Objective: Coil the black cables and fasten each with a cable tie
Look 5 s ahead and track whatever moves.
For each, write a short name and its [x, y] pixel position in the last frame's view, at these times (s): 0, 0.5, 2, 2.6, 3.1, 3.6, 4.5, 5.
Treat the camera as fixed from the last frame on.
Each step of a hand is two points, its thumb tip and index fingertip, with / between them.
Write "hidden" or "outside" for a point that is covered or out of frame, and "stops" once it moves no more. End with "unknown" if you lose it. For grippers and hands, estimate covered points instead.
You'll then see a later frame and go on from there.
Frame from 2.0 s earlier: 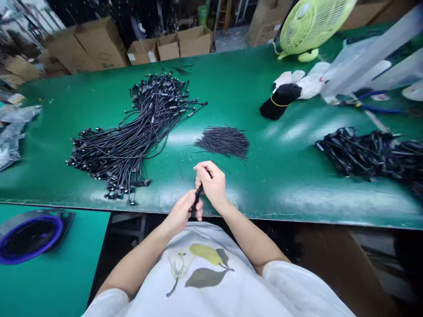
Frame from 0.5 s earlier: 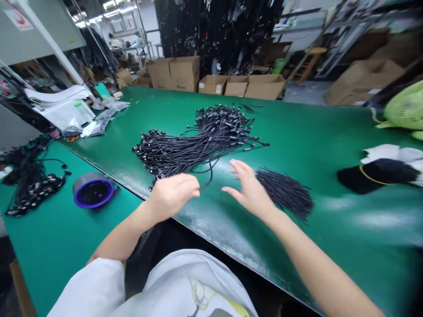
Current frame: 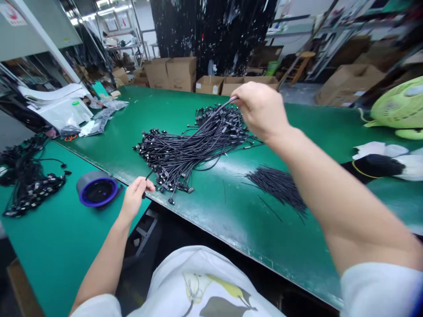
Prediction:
black cable: [192, 138] [208, 187] [218, 194] [223, 215] [227, 226] [208, 192] hidden hidden
left hand: [148, 180]/[149, 187] [177, 183]/[182, 184] [210, 189]/[216, 198] [231, 230]/[228, 237] [226, 216]/[232, 236] [209, 189]/[213, 200] unknown
right hand: [233, 99]/[229, 100] [253, 196]/[257, 202] [223, 185]/[221, 189] [223, 195]/[218, 198] [233, 192]/[227, 203] [211, 217]/[218, 192] unknown

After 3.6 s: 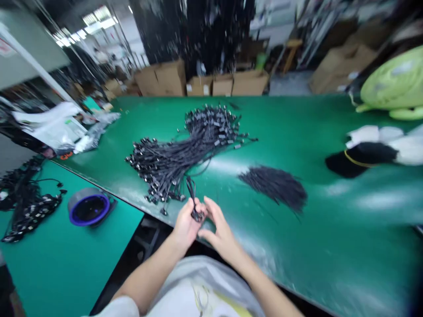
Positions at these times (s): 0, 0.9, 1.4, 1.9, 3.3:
black cable: [194, 199] hidden hidden hidden [230, 212]

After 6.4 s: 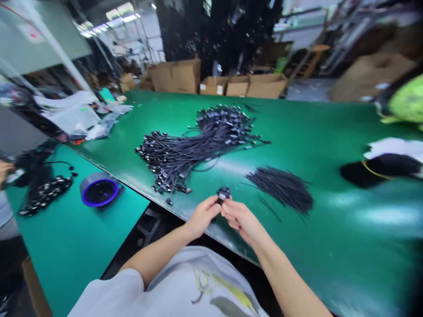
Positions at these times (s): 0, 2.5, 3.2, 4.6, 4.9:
black cable: hidden [218, 157] [196, 166] [220, 211] [227, 213]
left hand: [221, 204]/[227, 201] [188, 166]/[192, 170] [170, 162]/[177, 160] [225, 228]/[234, 224] [230, 231]/[229, 231]
right hand: [219, 204]/[222, 218] [256, 199]/[268, 210] [271, 183]/[266, 184] [208, 205]/[214, 210] [226, 193]/[221, 199]

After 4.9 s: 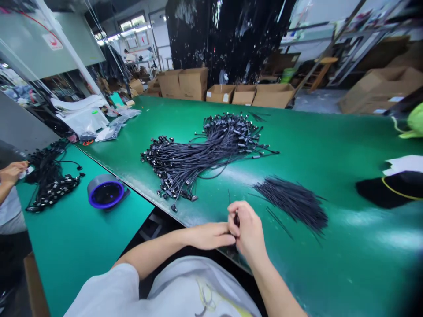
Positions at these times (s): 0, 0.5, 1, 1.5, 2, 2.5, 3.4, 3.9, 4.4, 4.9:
black cable: [236, 225] [235, 230] [240, 236] [248, 236] [233, 216] [236, 218] [221, 233] [219, 239] [232, 217] [226, 209]
black twist tie: hidden hidden hidden hidden hidden [324, 215] [225, 228] [226, 221] [226, 214] [226, 207]
left hand: [238, 245]/[238, 245] [239, 227]/[241, 240] [242, 235]/[236, 247] [245, 243]/[239, 252] [238, 218]/[233, 225] [241, 220]/[238, 228] [229, 222]/[228, 235] [240, 231]/[228, 234] [232, 220]/[233, 222] [222, 205]/[233, 218]
right hand: [236, 204]/[230, 210] [246, 197]/[237, 206] [247, 204]/[241, 214] [266, 213]/[251, 227] [313, 202]/[309, 204] [323, 216]/[316, 214] [239, 229]/[225, 224] unknown

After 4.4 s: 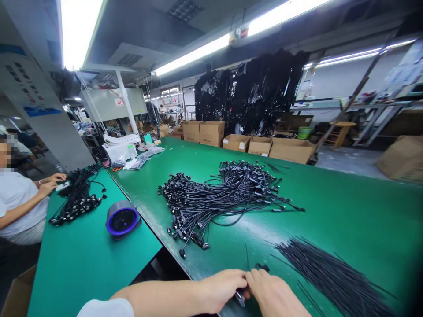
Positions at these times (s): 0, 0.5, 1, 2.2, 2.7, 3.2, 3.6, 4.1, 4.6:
black cable: [250, 282] [242, 266] [238, 280] outside hidden hidden hidden hidden hidden
black cable: hidden hidden hidden hidden hidden [214, 199] [233, 218] [224, 186] [232, 244]
black twist tie: [242, 272] [242, 264] hidden outside hidden hidden hidden hidden hidden
left hand: [250, 286]/[251, 288] [237, 258]/[250, 280] [239, 261]/[246, 280] outside [219, 253]/[223, 252] [209, 201]/[211, 203] [227, 239]/[226, 251] [182, 221]/[179, 235] [203, 227]/[205, 231]
right hand: [257, 285]/[251, 291] [249, 261]/[249, 275] [246, 277]/[243, 287] [326, 310]/[319, 306] unknown

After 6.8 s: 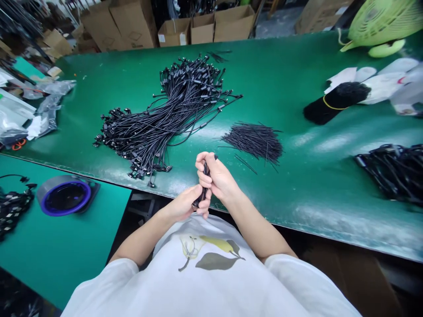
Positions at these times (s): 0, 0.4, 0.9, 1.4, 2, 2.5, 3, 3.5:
black cable: [203, 186] [212, 189] [210, 177] [214, 174] [207, 184] [210, 179] [199, 152] [191, 177]
black twist tie: hidden hidden [271, 156] [208, 174] hidden hidden [200, 155] [191, 175]
left hand: [203, 185]/[208, 199] [213, 189]/[215, 200] [211, 180]/[210, 185] [216, 178]/[220, 174] [207, 187]/[204, 190] [214, 183]/[211, 183] [201, 158]/[197, 148] [194, 165]/[198, 163]
right hand: [209, 152]/[200, 160] [222, 154]/[212, 178] [273, 157]/[275, 158] [217, 181]/[214, 182] [204, 191]/[205, 189] [205, 184]/[208, 183] [203, 157]/[200, 162] [197, 180]/[197, 181]

